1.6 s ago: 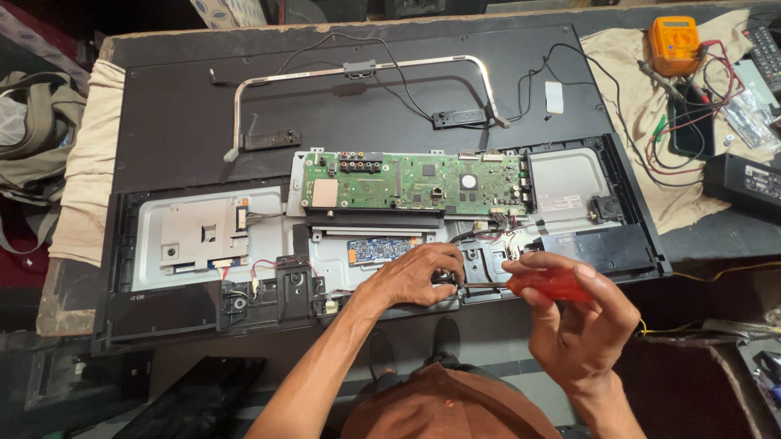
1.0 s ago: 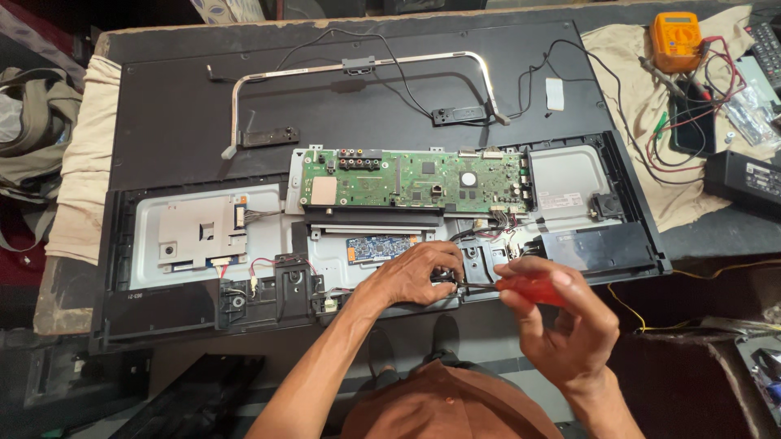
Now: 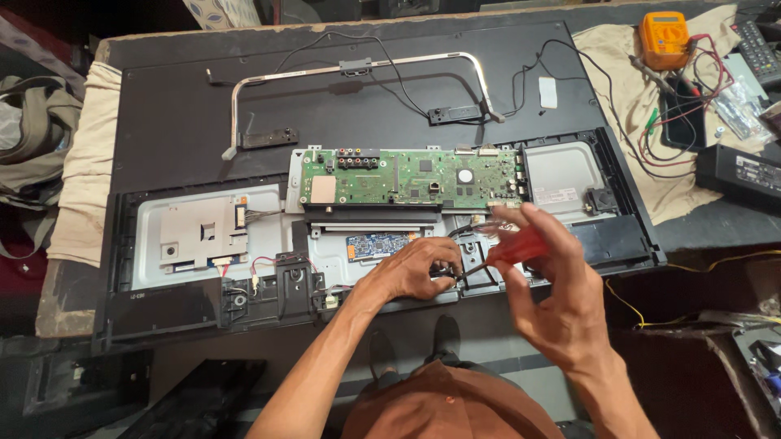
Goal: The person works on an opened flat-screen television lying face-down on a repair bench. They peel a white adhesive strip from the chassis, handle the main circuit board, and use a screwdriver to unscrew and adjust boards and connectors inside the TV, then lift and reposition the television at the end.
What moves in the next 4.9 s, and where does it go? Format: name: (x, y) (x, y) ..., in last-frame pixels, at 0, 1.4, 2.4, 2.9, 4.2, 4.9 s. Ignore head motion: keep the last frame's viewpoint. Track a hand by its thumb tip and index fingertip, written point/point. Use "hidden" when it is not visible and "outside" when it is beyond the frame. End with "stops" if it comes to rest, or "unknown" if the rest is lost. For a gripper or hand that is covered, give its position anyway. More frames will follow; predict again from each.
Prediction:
red-handled screwdriver: (508, 251) (499, 258) (503, 263) (503, 259) (496, 255) (491, 266)
left hand: (447, 284)/(452, 274) (458, 314)/(466, 264) (456, 319)/(456, 239) (455, 318)/(465, 244) (455, 317)/(458, 237) (456, 317)/(454, 236)
right hand: (498, 265)/(533, 203) (482, 261)/(518, 209) (486, 267)/(513, 214) (493, 273)/(508, 221) (480, 275)/(504, 219) (478, 271)/(494, 227)

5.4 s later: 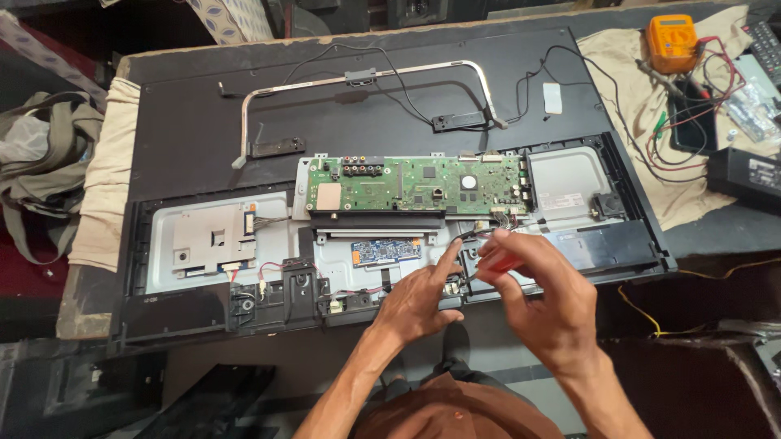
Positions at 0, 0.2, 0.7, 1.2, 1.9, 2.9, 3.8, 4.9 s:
red-handled screwdriver: (494, 263) (490, 260) (497, 261) (689, 269) (749, 304) (451, 288) (345, 284) (310, 282)
small black screw: (545, 119) (545, 119) (545, 119) (545, 119) hidden (303, 276) (321, 283) (321, 292)
left hand: (457, 322)/(453, 238) (459, 321)/(456, 238) (459, 320)/(455, 238) (509, 229)/(510, 213) (574, 98)/(575, 100) (284, 281)/(292, 275) (301, 281)/(312, 278) (309, 299)/(321, 276)
right hand: (482, 268)/(496, 224) (486, 277)/(490, 233) (494, 275)/(502, 231) (665, 274)/(682, 231) outside/(747, 275) (444, 278)/(464, 275) (348, 287)/(374, 260) (311, 283)/(339, 251)

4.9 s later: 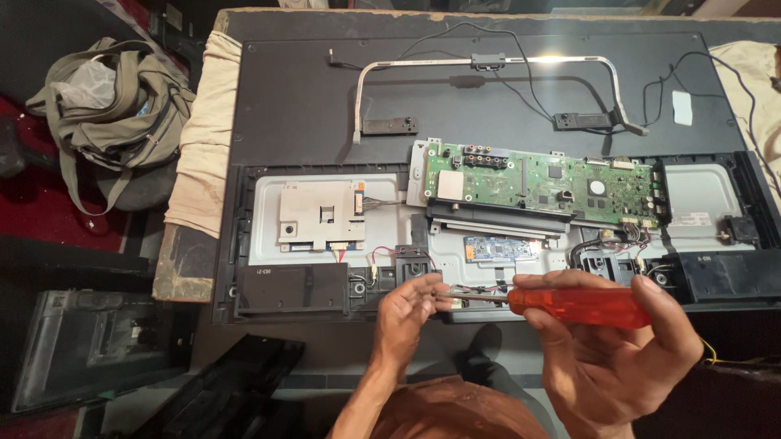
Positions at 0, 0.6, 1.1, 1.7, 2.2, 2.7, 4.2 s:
red-handled screwdriver: (559, 304) (540, 300) (538, 301) (534, 299) (530, 298) (525, 296) (503, 275)
left hand: (431, 300)/(441, 278) (442, 325)/(426, 270) (444, 324)/(426, 273) (440, 317)/(425, 270) (434, 315)/(423, 268) (436, 311)/(423, 269) (434, 319)/(423, 273)
right hand: (537, 302)/(638, 280) (519, 306)/(595, 278) (518, 306)/(593, 278) (514, 304)/(589, 276) (511, 304)/(583, 276) (509, 299)/(574, 273) (492, 278)/(530, 234)

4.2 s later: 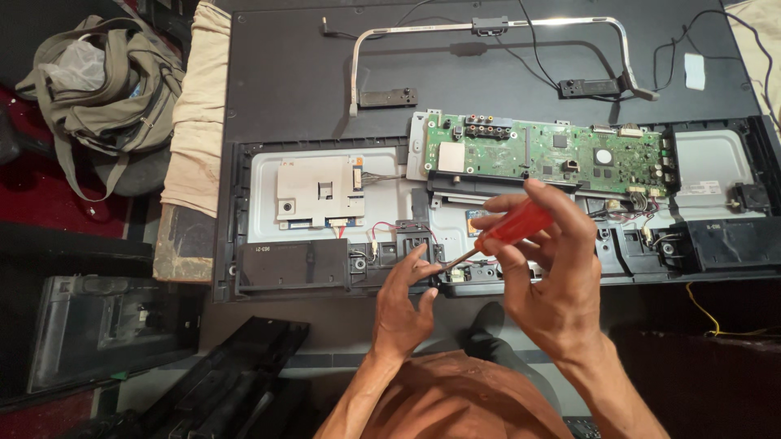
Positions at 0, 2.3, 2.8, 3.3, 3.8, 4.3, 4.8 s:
red-handled screwdriver: (505, 232) (476, 255) (484, 258) (488, 252) (482, 250) (484, 245) (465, 255)
right hand: (493, 238)/(534, 184) (461, 264)/(490, 210) (468, 264)/(498, 221) (471, 266)/(507, 213) (473, 261)/(487, 204) (473, 267)/(487, 207) (447, 280)/(455, 230)

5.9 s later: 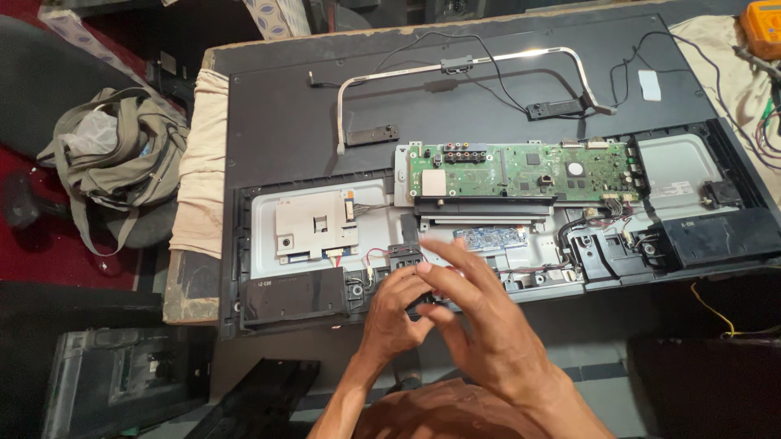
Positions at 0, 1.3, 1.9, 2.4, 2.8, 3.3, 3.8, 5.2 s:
red-handled screwdriver: hidden hidden (437, 304) hidden hidden hidden (460, 297) outside
left hand: (434, 313)/(438, 284) (443, 315)/(437, 283) (431, 307)/(431, 291) (433, 290)/(437, 275) (429, 290)/(434, 276) (437, 304)/(440, 286) (432, 308)/(435, 283) (453, 233)/(495, 170)
right hand: (437, 318)/(435, 280) (448, 296)/(441, 274) (416, 300)/(428, 284) (424, 280)/(424, 266) (407, 284)/(407, 271) (444, 302)/(438, 277) (457, 316)/(448, 300) (762, 374)/outside

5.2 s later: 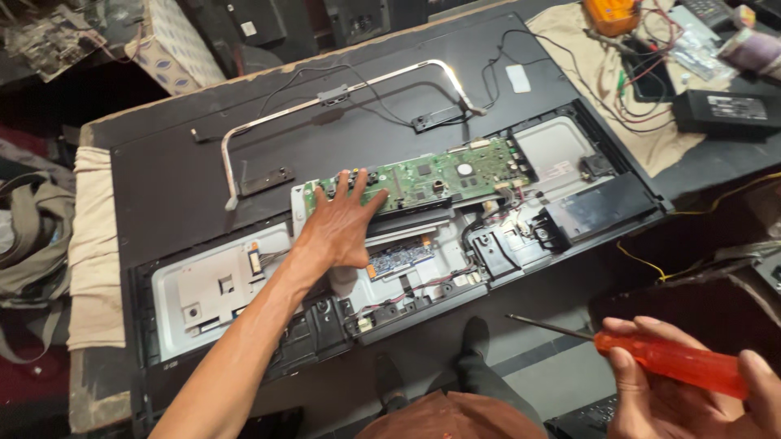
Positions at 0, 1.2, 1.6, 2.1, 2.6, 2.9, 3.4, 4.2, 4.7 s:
red-handled screwdriver: (647, 354) (669, 358) (666, 357) (613, 329) (538, 370) (478, 379) (434, 369) (490, 337) hidden
green main circuit board on metal bracket: (412, 188) (416, 189) (420, 185) (408, 176) (400, 185) (394, 197) (392, 203) (395, 197) (403, 184)
left hand: (357, 261)/(383, 190) (357, 255)/(381, 193) (357, 249)/(380, 189) (355, 231)/(380, 175) (361, 221)/(377, 182) (356, 230)/(377, 191) (354, 229)/(361, 205) (356, 242)/(372, 201) (361, 260)/(380, 196)
right hand: (624, 345)/(713, 349) (645, 349)/(745, 349) (642, 347)/(734, 347) (589, 323)/(614, 310) (548, 360)/(519, 333) (477, 401)/(477, 379) (430, 408)/(422, 404) (473, 354)/(475, 341) (548, 332)/(559, 319)

